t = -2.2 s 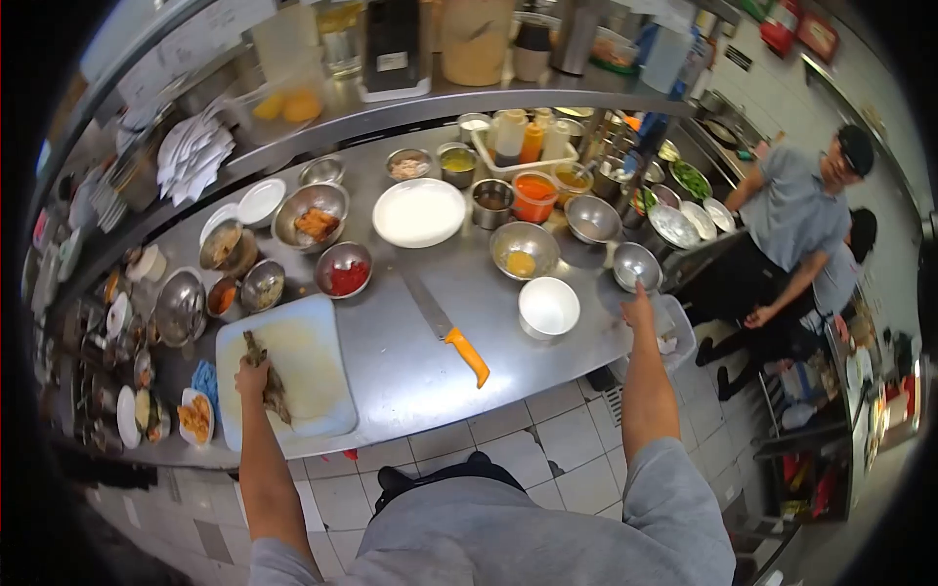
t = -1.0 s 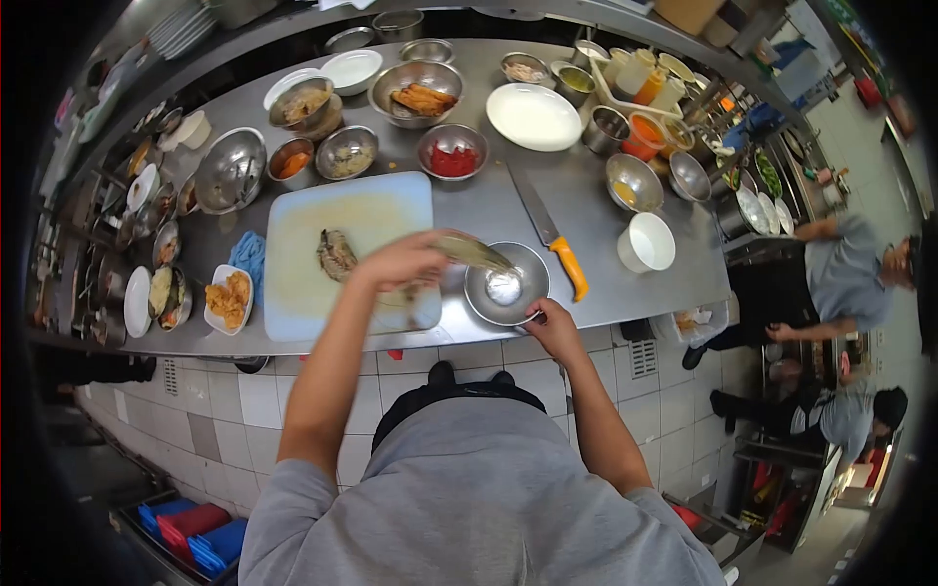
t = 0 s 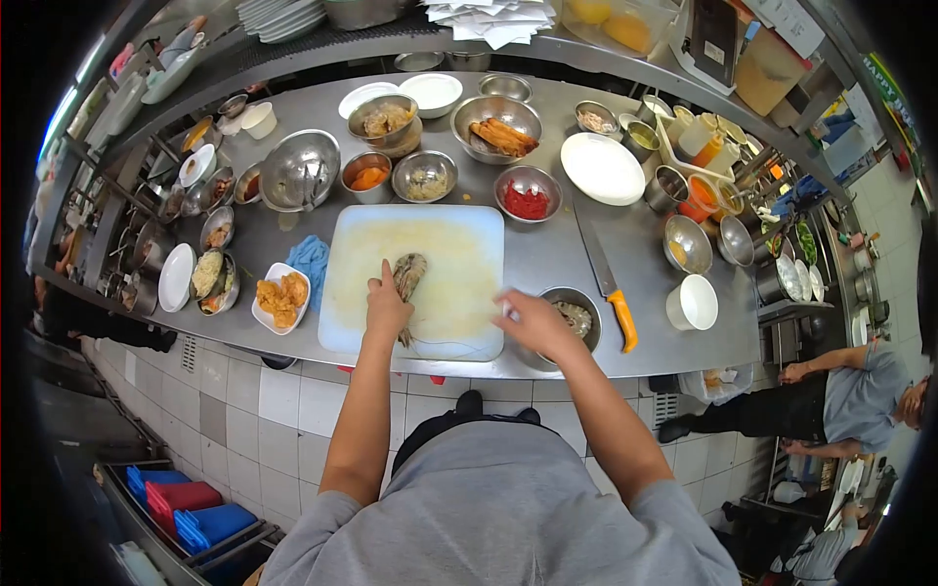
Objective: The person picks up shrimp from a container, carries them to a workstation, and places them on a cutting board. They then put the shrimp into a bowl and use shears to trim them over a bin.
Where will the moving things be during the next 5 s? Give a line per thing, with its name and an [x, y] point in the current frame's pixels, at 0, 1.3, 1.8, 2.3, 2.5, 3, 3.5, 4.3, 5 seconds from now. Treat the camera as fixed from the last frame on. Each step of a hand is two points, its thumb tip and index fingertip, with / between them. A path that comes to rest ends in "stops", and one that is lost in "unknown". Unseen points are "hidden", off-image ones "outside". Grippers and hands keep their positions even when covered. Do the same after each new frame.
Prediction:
small steel bowl: [567, 322] [570, 328] [746, 326] [829, 349] [829, 348] [759, 333] [741, 323] stops
bunch of raw shrimp: [407, 283] [569, 326] hidden hidden hidden hidden hidden hidden hidden
black and red kitchen shears: hidden hidden hidden hidden hidden hidden hidden [798, 232] [817, 248]
left hand: [407, 310]/[381, 261] [550, 321]/[544, 303] [736, 330]/[738, 304] [834, 357]/[844, 353] [834, 362]/[842, 358] [766, 334]/[765, 313] [746, 337]/[732, 323] [816, 209]/[817, 190] [826, 203]/[823, 190]
right hand: [494, 322]/[498, 303] [601, 338]/[610, 326] [757, 332]/[768, 316] [825, 342]/[826, 346] [826, 342]/[827, 347] [771, 345]/[776, 326] [798, 233]/[801, 227] [798, 245]/[795, 235] [818, 266]/[815, 255]

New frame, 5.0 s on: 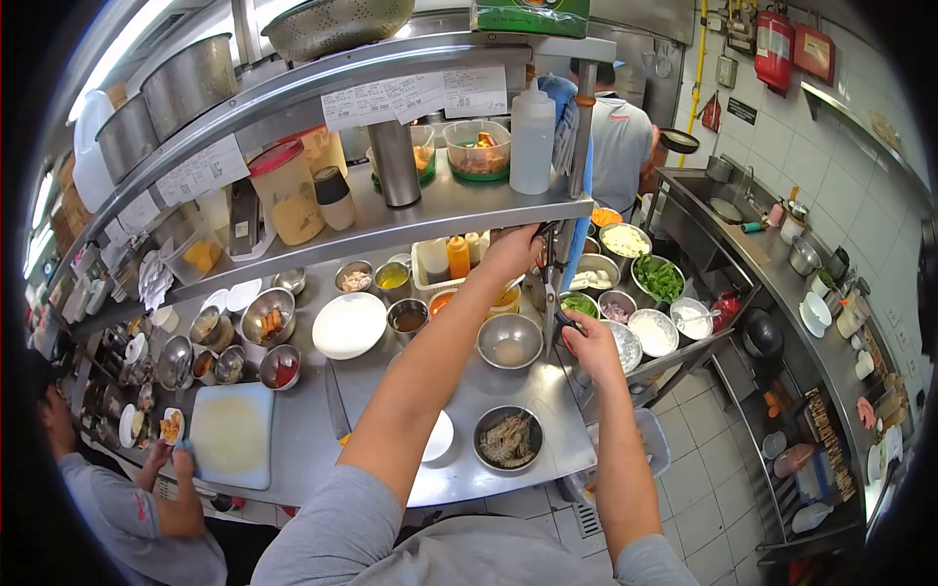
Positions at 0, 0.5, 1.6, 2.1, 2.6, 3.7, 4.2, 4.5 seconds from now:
black and red kitchen shears: [555, 308] [551, 328] [565, 407] [493, 438] [549, 478] [593, 468] stops
single raw shrimp: hidden hidden hidden hidden [491, 444] [501, 427] [547, 475] [561, 496]
left hand: [541, 239]/[540, 223] [530, 231]/[530, 225] [489, 420]/[508, 403] [430, 474]/[435, 440] [482, 474]/[488, 462] [518, 436]/[511, 427] [541, 470]/[534, 447] [549, 501]/[562, 473]
right hand: [565, 331]/[564, 316] [557, 348]/[555, 333] [564, 462]/[580, 431] [507, 470]/[524, 441] [524, 494]/[547, 468] [573, 482]/[585, 461] [568, 472]/[581, 460] [575, 474]/[591, 462]

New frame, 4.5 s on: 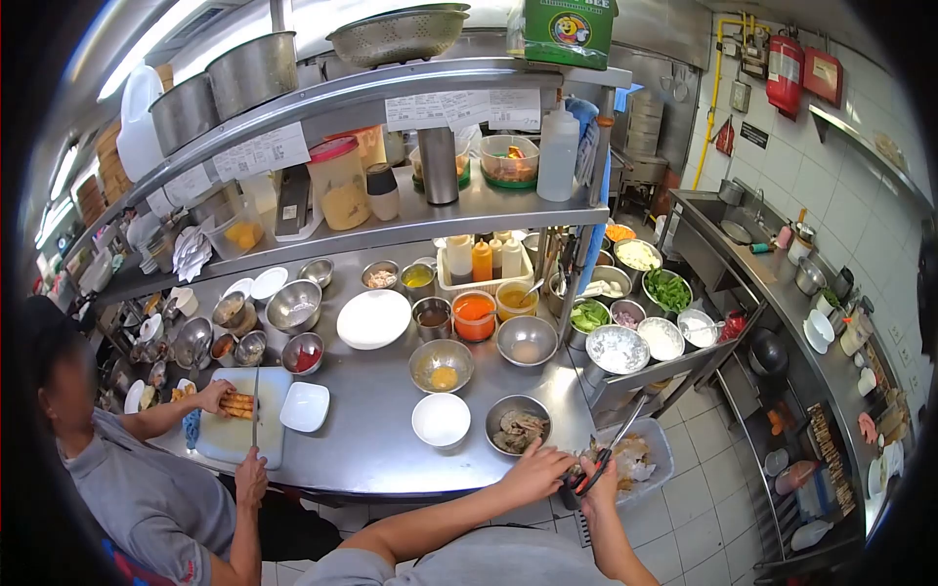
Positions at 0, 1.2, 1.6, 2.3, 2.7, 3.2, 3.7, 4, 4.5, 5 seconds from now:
black and red kitchen shears: [602, 456] [587, 464] [608, 456] [710, 481] [694, 463] [704, 470] [678, 470] [662, 493] [653, 490] [644, 488]
single raw shrimp: [572, 478] [567, 488] [584, 483] [616, 418] [663, 418] [653, 422] [635, 450] [625, 471] [625, 434] [618, 438]
left hand: [559, 483]/[573, 455] [555, 486]/[564, 463] [575, 493]/[585, 470] [623, 422]/[617, 422] [661, 423]/[655, 418] [655, 426]/[651, 424] [645, 448]/[643, 448] [642, 461]/[638, 467] [633, 436]/[627, 435] [625, 444]/[619, 441]
right hand: [585, 460]/[599, 451] [570, 485]/[583, 462] [596, 469]/[596, 461] [698, 497]/[717, 477] [695, 487]/[705, 467] [692, 490]/[707, 469] [669, 494]/[682, 467] [655, 511]/[662, 496] [636, 512]/[664, 487] [629, 509]/[651, 487]

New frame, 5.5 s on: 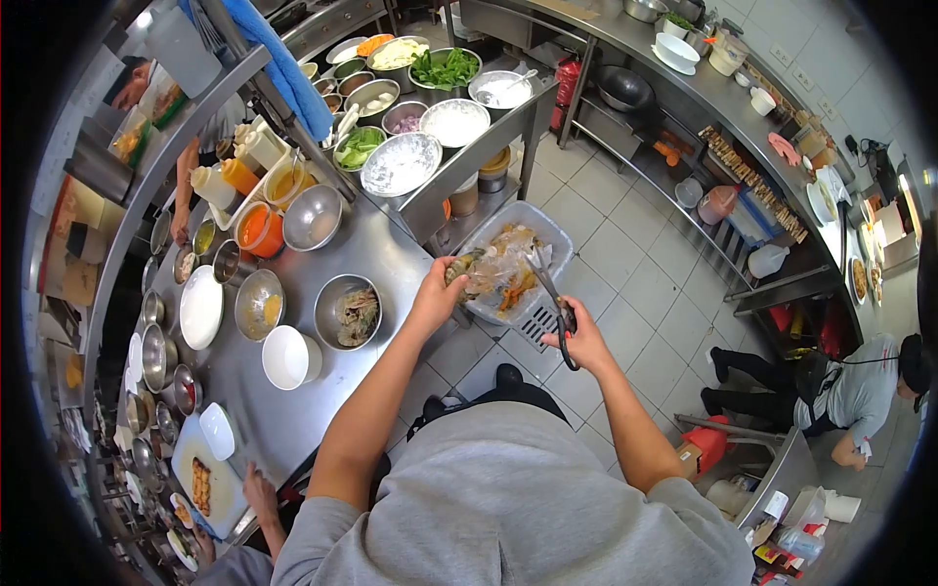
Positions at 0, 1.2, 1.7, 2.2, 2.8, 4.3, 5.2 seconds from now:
black and red kitchen shears: [557, 300] [501, 324] [483, 332] [492, 336] [469, 339] stops
single raw shrimp: [460, 268] [419, 311] [409, 319] [408, 311] [407, 327] [395, 328] [394, 325]
left hand: [463, 276]/[455, 264] [419, 320]/[426, 299] [410, 330]/[420, 308] [403, 313]/[413, 298] [402, 327]/[415, 314] [405, 335]/[414, 319] [403, 334]/[404, 322]
right hand: [543, 337]/[560, 301] [527, 350]/[507, 335] [510, 360]/[494, 347] [536, 372]/[491, 349] [499, 371]/[474, 355] [502, 379]/[477, 364] [500, 383]/[489, 358]

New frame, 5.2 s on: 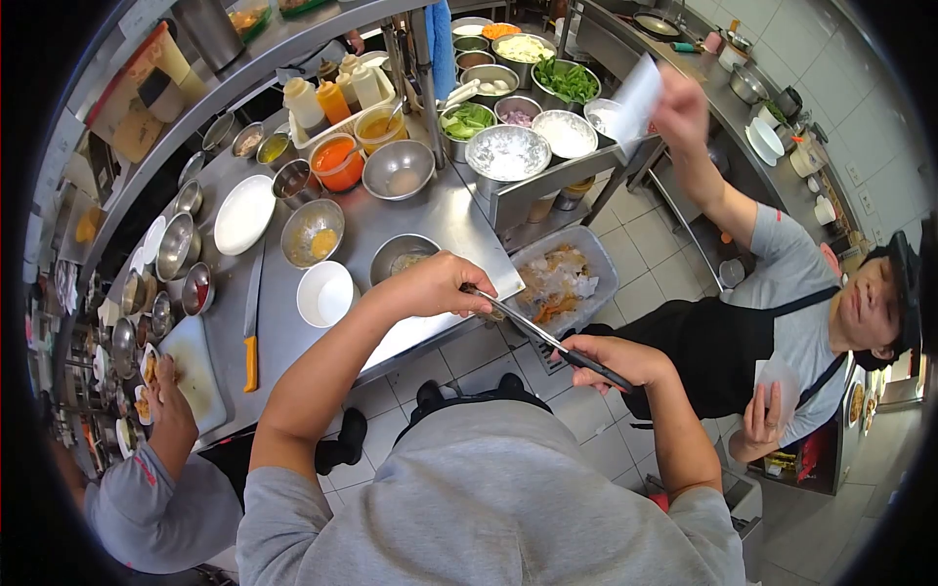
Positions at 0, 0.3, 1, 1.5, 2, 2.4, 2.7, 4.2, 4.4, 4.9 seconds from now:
black and red kitchen shears: [551, 341] [559, 344] [501, 296] [484, 271] [456, 262] [459, 268] [475, 248] [531, 303] [540, 307] [579, 276]
single raw shrimp: [481, 300] [486, 307] [477, 323] [460, 294] [452, 294] [453, 295] [458, 276] hidden hidden hidden
single raw shrimp: hidden hidden hidden hidden hidden hidden hidden hidden [411, 248] [507, 239]
left hand: [490, 312]/[490, 301] [490, 313]/[491, 305] [467, 300]/[476, 299] [456, 285]/[451, 270] [449, 273]/[456, 282] [440, 254]/[457, 260] [449, 271]/[458, 262] [407, 269]/[416, 255] [410, 264]/[406, 246] [507, 259]/[500, 245]
right hand: [567, 385]/[555, 360] [573, 383]/[564, 359] [491, 340]/[487, 304] [469, 299]/[476, 269] [452, 294]/[463, 264] [450, 292]/[459, 262] [456, 266]/[466, 244] [520, 322]/[528, 304] [528, 327]/[540, 304] [593, 309]/[604, 274]

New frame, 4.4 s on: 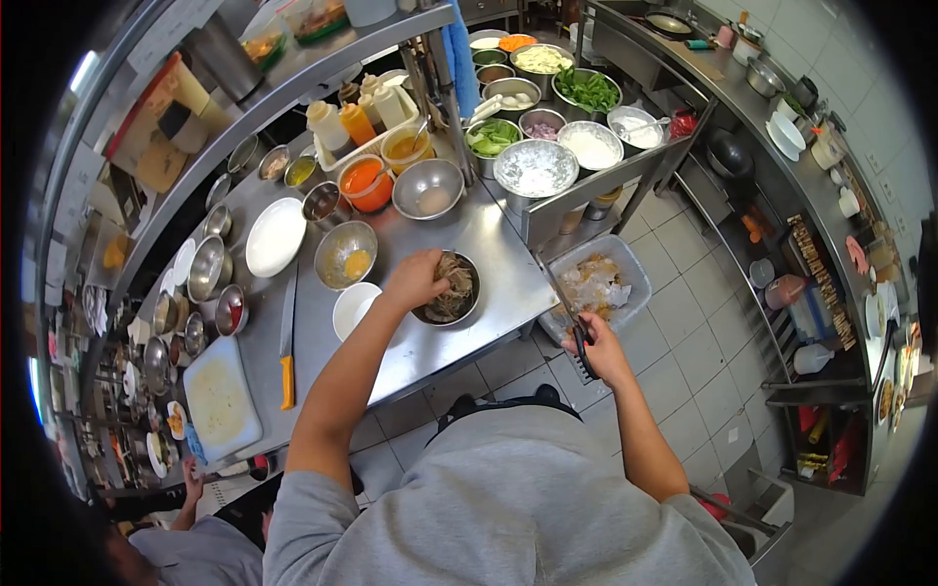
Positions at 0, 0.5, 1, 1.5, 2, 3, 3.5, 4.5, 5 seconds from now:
black and red kitchen shears: [575, 322] [612, 292] [676, 311] [637, 304] [630, 316] [631, 348] [630, 364] [576, 338] [557, 345]
single raw shrimp: [446, 268] [540, 258] [604, 262] [577, 281] [568, 296] [573, 315] [567, 329] [531, 303] [522, 302]
left hand: [445, 284]/[440, 266] [541, 278]/[534, 264] [599, 276]/[597, 258] [581, 293]/[585, 277] [573, 308]/[579, 295] [579, 323]/[584, 314] [581, 328]/[579, 320] [526, 312]/[529, 294] [527, 307]/[526, 292]
right hand: [563, 342]/[575, 319] [627, 324]/[637, 288] [680, 344]/[692, 315] [640, 341]/[652, 301] [630, 353]/[642, 313] [630, 375]/[638, 346] [623, 384]/[629, 371] [568, 375]/[580, 325] [561, 385]/[567, 340]

